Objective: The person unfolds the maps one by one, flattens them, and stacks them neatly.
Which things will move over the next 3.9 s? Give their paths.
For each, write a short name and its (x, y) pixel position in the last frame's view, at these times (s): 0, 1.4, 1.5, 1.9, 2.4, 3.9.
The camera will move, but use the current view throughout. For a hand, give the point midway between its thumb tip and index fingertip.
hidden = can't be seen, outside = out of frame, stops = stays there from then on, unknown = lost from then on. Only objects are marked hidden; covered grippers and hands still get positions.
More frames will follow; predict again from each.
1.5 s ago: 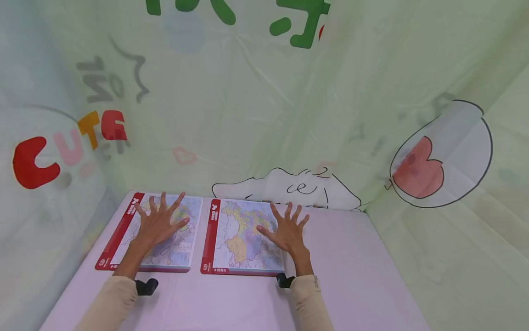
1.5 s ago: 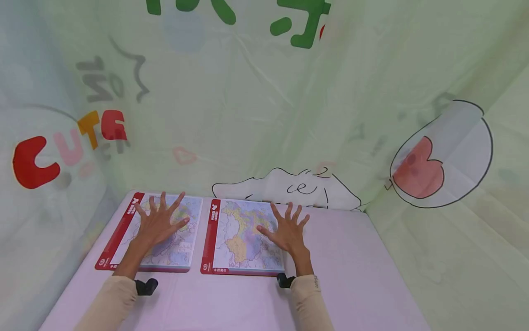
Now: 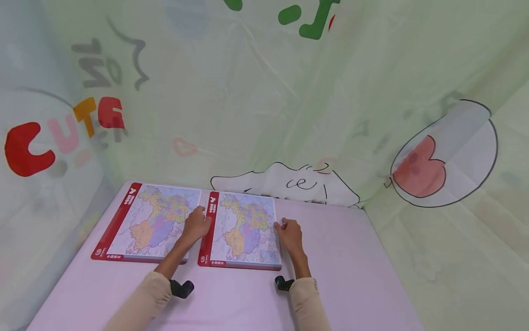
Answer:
left hand: (219, 212) (224, 216) (224, 215) (218, 212) (200, 206) (153, 205)
right hand: (292, 220) (291, 221) (291, 221) (293, 218) (307, 216) (347, 224)

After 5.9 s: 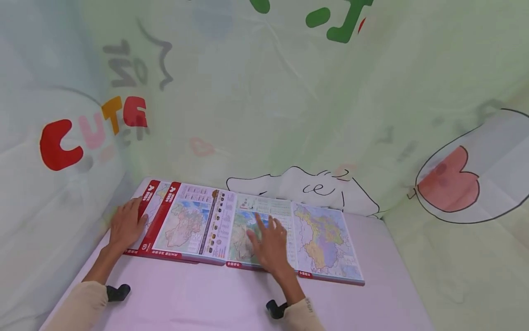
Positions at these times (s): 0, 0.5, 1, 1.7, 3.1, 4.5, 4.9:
red-edged folding map: (154, 196) (151, 200) (149, 216) (151, 257) (145, 256) (141, 278) (142, 285)
left hand: (157, 208) (158, 213) (156, 220) (154, 227) (133, 235) unknown
right hand: (266, 222) (227, 244) unknown

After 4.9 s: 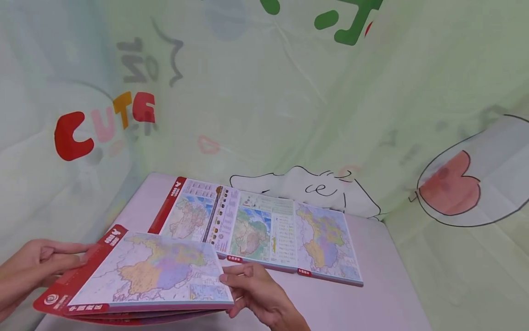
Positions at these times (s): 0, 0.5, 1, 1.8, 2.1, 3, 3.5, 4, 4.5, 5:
red-edged folding map: (149, 273) (215, 233) (244, 223) (243, 224) (243, 225) (246, 224) (249, 221) (248, 220) (252, 221) (255, 221)
left hand: (111, 248) (185, 221) (222, 214) (224, 215) (224, 216) (225, 214) (224, 211) (213, 205) (191, 202) (178, 203)
right hand: (230, 276) (275, 239) (291, 230) (290, 234) (291, 230) (294, 224) (299, 221) (313, 219) (332, 222) (349, 227)

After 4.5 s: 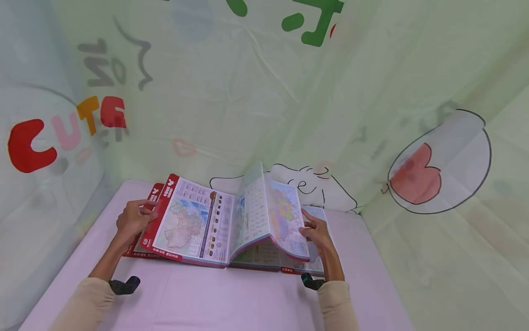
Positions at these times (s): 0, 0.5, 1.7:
left hand: (169, 208) (155, 210) (150, 216)
right hand: (312, 218) (328, 222) (348, 236)

